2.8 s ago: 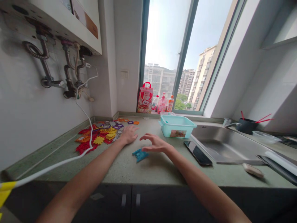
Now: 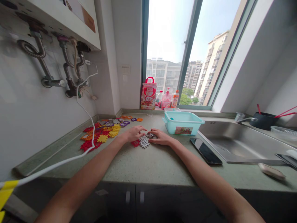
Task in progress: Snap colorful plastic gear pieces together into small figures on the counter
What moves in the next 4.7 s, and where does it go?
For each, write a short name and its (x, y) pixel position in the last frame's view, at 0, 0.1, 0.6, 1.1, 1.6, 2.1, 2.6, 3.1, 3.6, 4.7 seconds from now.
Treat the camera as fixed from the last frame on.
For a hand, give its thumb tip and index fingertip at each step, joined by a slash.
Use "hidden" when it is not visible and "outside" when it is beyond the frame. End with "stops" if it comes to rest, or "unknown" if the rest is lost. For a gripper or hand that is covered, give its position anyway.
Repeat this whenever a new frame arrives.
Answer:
bunch of gray gear pieces: (146, 140) (146, 140) (145, 137) (149, 137) (149, 135) (150, 135) (153, 132) (155, 135) (158, 123) hidden
red square gear piece: (135, 143) (135, 143) (135, 143) (135, 143) (135, 143) (139, 134) (139, 134) (137, 134) (137, 136) (137, 136)
left hand: (146, 135)/(147, 132) (144, 139)/(145, 131) (141, 140)/(141, 135) (146, 142)/(144, 136) (142, 140)/(141, 134) (144, 141)/(146, 134) (143, 141)/(145, 130) (141, 137)/(141, 130) (119, 121)/(111, 118) (119, 123)/(117, 121)
right hand: (149, 140)/(147, 132) (149, 139)/(148, 133) (152, 139)/(150, 134) (158, 137)/(153, 131) (153, 138)/(149, 133) (152, 134)/(150, 129) (153, 134)/(151, 130) (154, 139)/(153, 135) (159, 126)/(157, 122) unknown

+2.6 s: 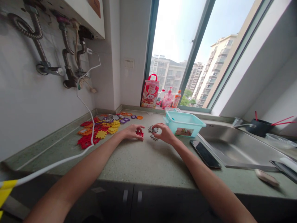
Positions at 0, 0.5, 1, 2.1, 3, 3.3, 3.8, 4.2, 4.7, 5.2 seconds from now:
bunch of gray gear pieces: (154, 132) (155, 135) (160, 123) hidden hidden hidden hidden hidden hidden hidden
left hand: (143, 141)/(145, 129) (141, 136)/(141, 129) (118, 118)/(110, 114) (118, 120)/(116, 118) (134, 121)/(139, 119) (143, 135)/(150, 135) (123, 117)/(122, 118) (111, 122)/(109, 121) (112, 119)/(112, 117) (138, 121)/(137, 120)
right hand: (153, 134)/(152, 130) (154, 139)/(153, 135) (161, 126)/(159, 122) unknown

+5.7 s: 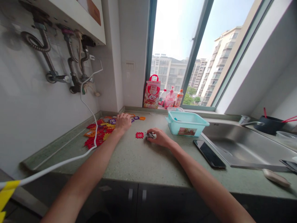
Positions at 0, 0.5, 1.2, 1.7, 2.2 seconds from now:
left hand: (131, 119)/(131, 117) (108, 122)/(107, 120) (105, 113)/(97, 113) (104, 118)/(101, 118) (105, 112)/(103, 113)

